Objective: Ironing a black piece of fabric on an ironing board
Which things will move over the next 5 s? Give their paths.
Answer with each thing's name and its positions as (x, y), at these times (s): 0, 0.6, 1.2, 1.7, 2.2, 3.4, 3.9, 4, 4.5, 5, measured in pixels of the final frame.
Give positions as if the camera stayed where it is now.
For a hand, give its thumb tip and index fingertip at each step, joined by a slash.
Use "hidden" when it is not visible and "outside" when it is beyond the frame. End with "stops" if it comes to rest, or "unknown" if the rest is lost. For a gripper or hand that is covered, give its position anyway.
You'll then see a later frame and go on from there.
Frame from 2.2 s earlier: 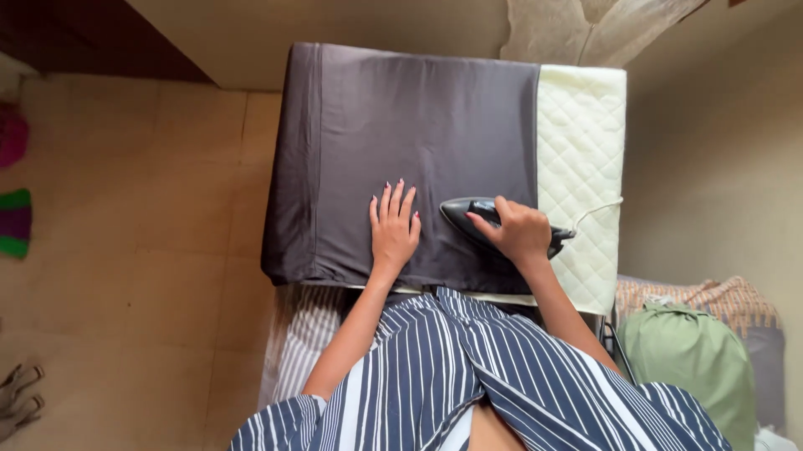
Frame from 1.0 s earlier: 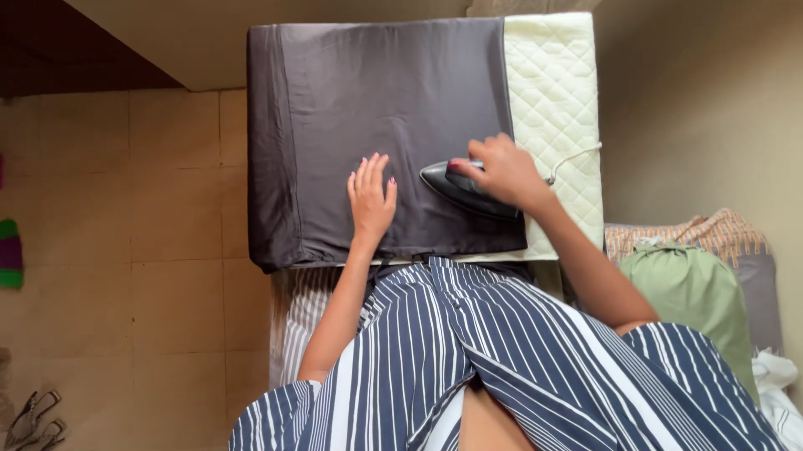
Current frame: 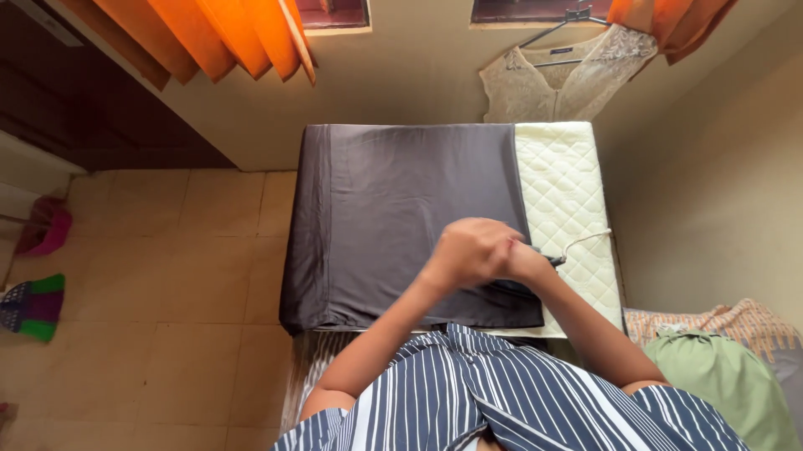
black corded clothes iron: (504, 273) (497, 261) (490, 246) (486, 223) (498, 156) (445, 278) (398, 280) (413, 279) (446, 272) (388, 270)
left hand: (503, 237)/(494, 233) (440, 251)/(438, 227) (437, 253)/(434, 226) (435, 249)/(430, 221) (433, 247)/(428, 220) (320, 261)/(311, 246) (318, 262)/(310, 245) (319, 261)/(311, 245) (334, 258)/(314, 245) (321, 259)/(314, 247)
right hand: (439, 248)/(441, 231) (477, 254)/(495, 246) (471, 236)/(491, 235) (473, 210)/(494, 216) (486, 124)/(502, 137) (421, 295)/(436, 283) (373, 299)/(391, 287) (388, 298)/(405, 287) (423, 281)/(442, 274) (362, 281)/(380, 272)

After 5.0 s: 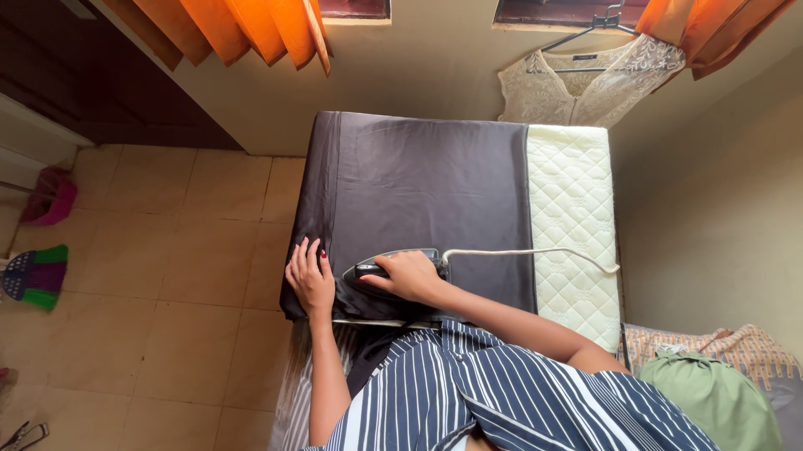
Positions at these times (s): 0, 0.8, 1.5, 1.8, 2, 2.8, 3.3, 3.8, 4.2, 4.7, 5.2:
black corded clothes iron: (393, 274) (386, 219) (395, 171) (406, 164) (413, 175) (404, 167) (402, 168) (412, 171) (420, 166) (428, 162) (436, 163)
right hand: (365, 279)/(383, 270) (355, 205)/(379, 204) (363, 146)/(389, 149) (379, 136)/(404, 141) (386, 150)/(410, 152) (375, 147)/(399, 148) (373, 152)/(397, 149) (383, 146)/(407, 148) (392, 140)/(416, 142) (403, 137)/(427, 139) (410, 135)/(435, 136)

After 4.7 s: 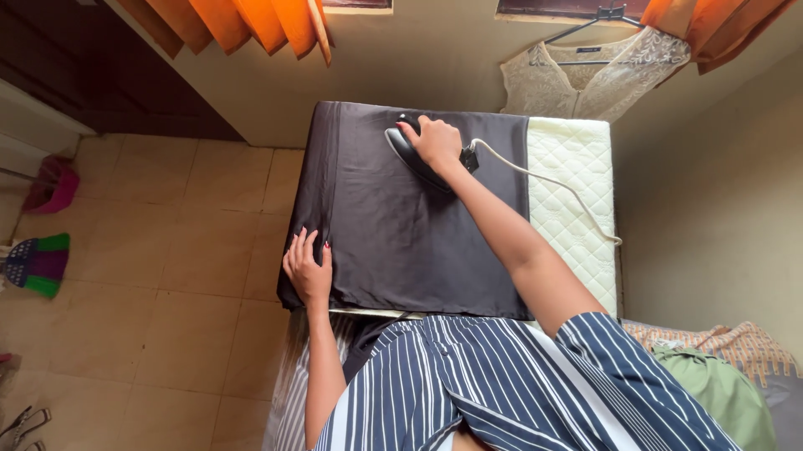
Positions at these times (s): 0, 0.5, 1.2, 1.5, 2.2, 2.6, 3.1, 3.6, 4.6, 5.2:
black corded clothes iron: (424, 154) (433, 155) (442, 150) (445, 151) (468, 181) (475, 170) (492, 175) (499, 201) (502, 216) (500, 196)
right hand: (400, 128)/(424, 132) (406, 126)/(432, 129) (416, 122)/(440, 125) (420, 120)/(444, 126) (445, 152)/(471, 158) (453, 136)/(478, 146) (477, 139)/(501, 152) (484, 162)/(508, 177) (488, 180)/(513, 192) (486, 163)/(509, 177)

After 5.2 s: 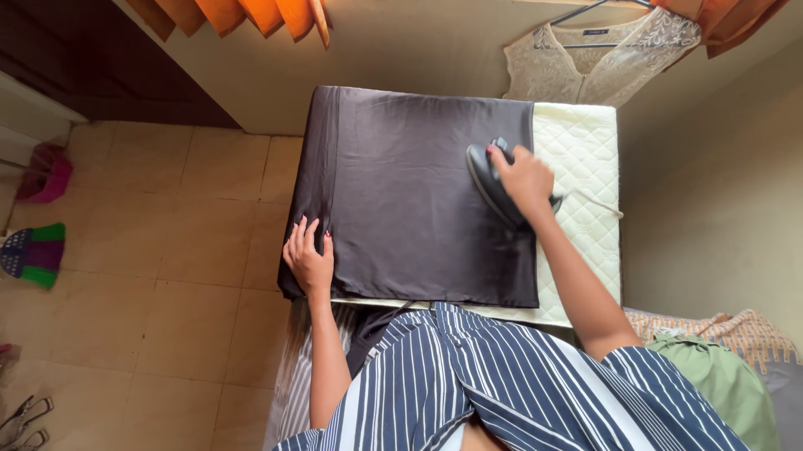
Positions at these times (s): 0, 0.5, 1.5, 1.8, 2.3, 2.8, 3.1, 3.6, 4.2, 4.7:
black corded clothes iron: (506, 185) (493, 236) (480, 239) (478, 236) (475, 243) (472, 245) (471, 242) (468, 243) (463, 247) (461, 247)
right hand: (491, 151)/(515, 166) (472, 230)/(492, 220) (455, 238)/(479, 228) (454, 228)/(478, 222) (452, 242)/(473, 231) (448, 245)/(470, 235) (447, 236)/(471, 230) (443, 236)/(467, 229) (439, 248)/(459, 235) (435, 250)/(456, 237)

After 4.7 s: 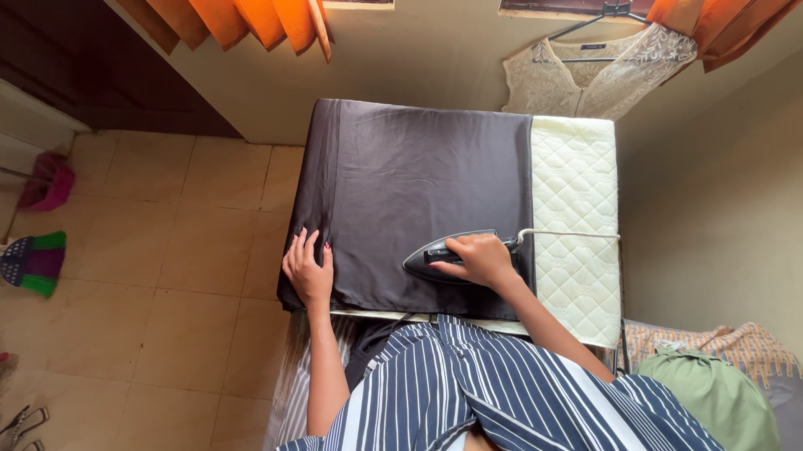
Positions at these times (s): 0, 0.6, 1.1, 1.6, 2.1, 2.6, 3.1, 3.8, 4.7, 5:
black corded clothes iron: (459, 258) (460, 257) (499, 289) (430, 278) (466, 285) (446, 279) (440, 278) (441, 281) (467, 284) (445, 282)
right hand: (434, 261)/(454, 248) (435, 258)/(456, 248) (475, 290)/(495, 280) (403, 286)/(419, 271) (441, 294)/(457, 282) (419, 286)/(436, 276) (415, 286)/(431, 275) (416, 289)/(431, 278) (440, 289)/(456, 277) (419, 289)/(435, 278)

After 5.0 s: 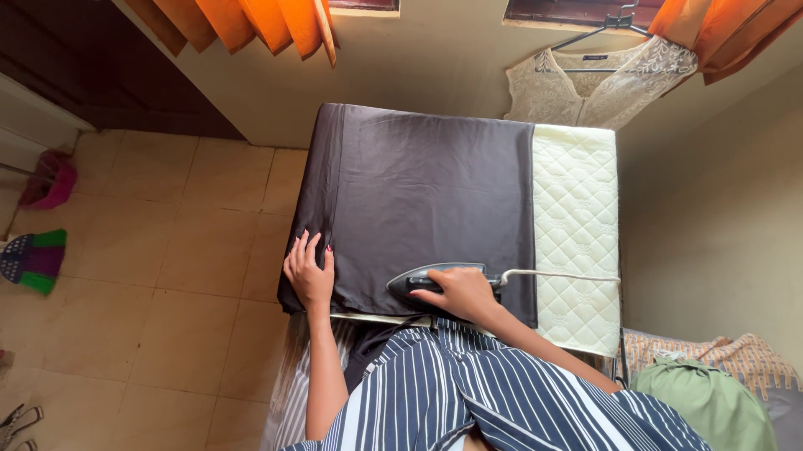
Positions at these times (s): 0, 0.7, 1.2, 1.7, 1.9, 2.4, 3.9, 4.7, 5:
black corded clothes iron: (444, 288) (465, 275) (450, 262) (467, 278) (439, 290) (469, 292) (426, 287) (414, 292) (418, 292)
right hand: (418, 296)/(434, 284) (437, 270)/(455, 263) (424, 252)/(448, 252) (438, 270)/(459, 267) (411, 294)/(428, 285) (442, 294)/(460, 286) (401, 298)/(419, 287) (386, 304)/(407, 292) (389, 307)/(410, 294)

